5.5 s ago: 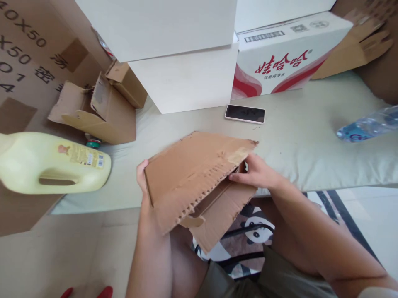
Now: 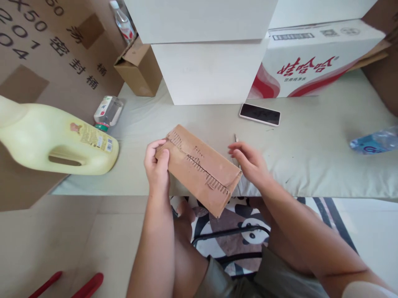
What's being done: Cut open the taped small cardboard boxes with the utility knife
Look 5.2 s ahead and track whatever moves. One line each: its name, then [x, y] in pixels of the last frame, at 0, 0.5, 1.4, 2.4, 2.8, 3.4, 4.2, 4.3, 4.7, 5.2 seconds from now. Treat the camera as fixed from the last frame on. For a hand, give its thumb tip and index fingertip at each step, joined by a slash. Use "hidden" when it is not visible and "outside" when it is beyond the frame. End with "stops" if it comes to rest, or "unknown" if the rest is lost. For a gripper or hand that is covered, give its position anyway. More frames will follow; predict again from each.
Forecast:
small brown taped cardboard box with handwriting: [200, 168] [201, 168] [201, 168] [201, 168] [202, 168] [202, 168] [199, 176] stops
white utility knife: [237, 147] [246, 153] [269, 177] [278, 193] [261, 154] [235, 155] [244, 156] stops
right hand: [232, 151]/[226, 149] [245, 150]/[237, 137] [235, 173]/[234, 173] [247, 194]/[245, 205] [242, 149]/[238, 149] [238, 161]/[222, 154] [229, 196]/[213, 161] [227, 195]/[214, 161] [229, 200]/[213, 162] [228, 202]/[213, 163]

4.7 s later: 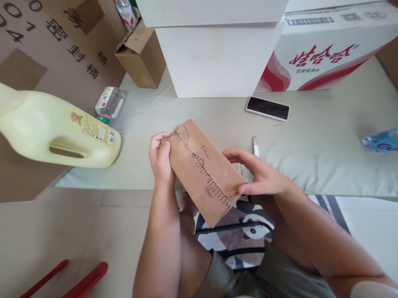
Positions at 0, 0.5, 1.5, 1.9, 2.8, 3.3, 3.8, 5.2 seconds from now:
right hand: [238, 196]/[221, 156] [236, 198]/[220, 157] [238, 200]/[219, 160] [236, 199]/[219, 157] [235, 198]/[220, 159] [235, 197]/[220, 159] [236, 194]/[219, 161] [236, 185]/[221, 161]

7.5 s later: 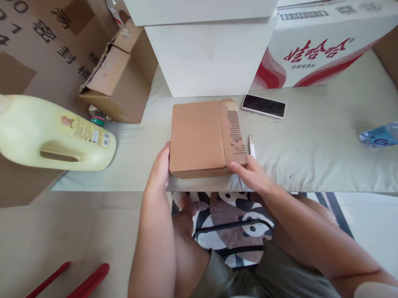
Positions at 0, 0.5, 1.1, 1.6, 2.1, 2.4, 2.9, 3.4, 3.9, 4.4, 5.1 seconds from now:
small brown taped cardboard box with handwriting: [206, 138] [217, 132] [218, 132] [221, 134] [220, 130] [214, 119] [185, 99] [213, 108] [233, 110] [253, 122] [252, 117]
white utility knife: [252, 148] [252, 148] [252, 148] [252, 148] [252, 148] [252, 148] [252, 158] [265, 139] [361, 160] [345, 167] [325, 171]
left hand: [174, 142]/[182, 143] [177, 150]/[181, 132] [182, 157]/[178, 135] [189, 160]/[194, 141] [187, 155]/[180, 134] [187, 156]/[173, 128] [160, 143]/[144, 125] [175, 152]/[174, 132] [185, 153]/[187, 135] [203, 158]/[203, 138] [207, 162]/[202, 141]
right hand: [223, 163]/[219, 160] [251, 142]/[241, 139] [254, 144]/[243, 143] [248, 148]/[241, 149] [245, 146]/[244, 141] [248, 144]/[244, 139] [246, 153]/[247, 141] [265, 133]/[262, 130] [332, 153]/[341, 124] [319, 146]/[312, 138] [294, 148]/[302, 138]

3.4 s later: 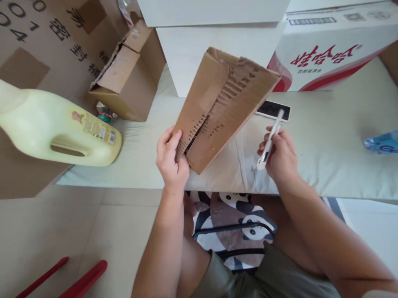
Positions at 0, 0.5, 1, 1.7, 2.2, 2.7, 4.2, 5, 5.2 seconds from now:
small brown taped cardboard box with handwriting: [221, 108] [242, 110] [262, 123] [261, 117] [265, 118] [265, 120] [190, 99] [251, 118] [260, 120]
white utility knife: [271, 141] [374, 161] [357, 168] [336, 172] [326, 169] [303, 169] [255, 135] [370, 172] [353, 171]
left hand: [181, 150]/[181, 130] [192, 151]/[196, 133] [210, 157]/[212, 136] [214, 160]/[211, 139] [218, 161]/[216, 140] [226, 163]/[225, 146] [160, 150]/[152, 143] [203, 158]/[200, 136] [210, 160]/[204, 136]
right hand: [271, 134]/[268, 132] [343, 154]/[354, 125] [331, 147]/[323, 139] [304, 148]/[312, 138] [295, 146]/[309, 138] [279, 150]/[294, 143] [262, 143]/[263, 131] [385, 170]/[350, 150] [332, 151]/[315, 137]

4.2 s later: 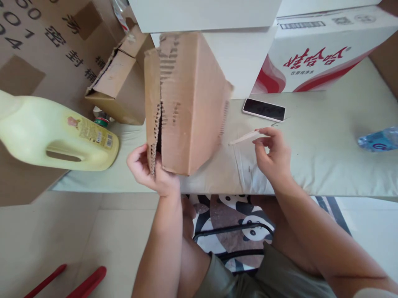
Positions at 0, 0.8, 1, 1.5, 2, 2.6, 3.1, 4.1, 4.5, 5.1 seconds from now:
small brown taped cardboard box with handwriting: [185, 103] [244, 121] [253, 123] [255, 126] [254, 122] [257, 125] [256, 127] [249, 119] [255, 126] [251, 125]
white utility knife: [250, 137] [354, 172] [339, 172] [340, 163] [339, 166] [343, 164] [344, 165] [332, 178] [321, 182] [319, 180]
left hand: [157, 154]/[148, 147] [199, 161]/[194, 140] [206, 163]/[199, 139] [206, 162]/[200, 141] [205, 163]/[197, 139] [207, 164]/[199, 140] [204, 165]/[197, 140] [201, 158]/[195, 137] [205, 159]/[199, 137] [206, 160]/[198, 138]
right hand: [257, 144]/[258, 132] [365, 172]/[335, 152] [319, 153]/[304, 140] [333, 145]/[316, 137] [324, 146]/[310, 140] [329, 142]/[310, 142] [329, 142]/[309, 144] [290, 159]/[288, 153] [284, 167]/[269, 158] [282, 165]/[277, 150]

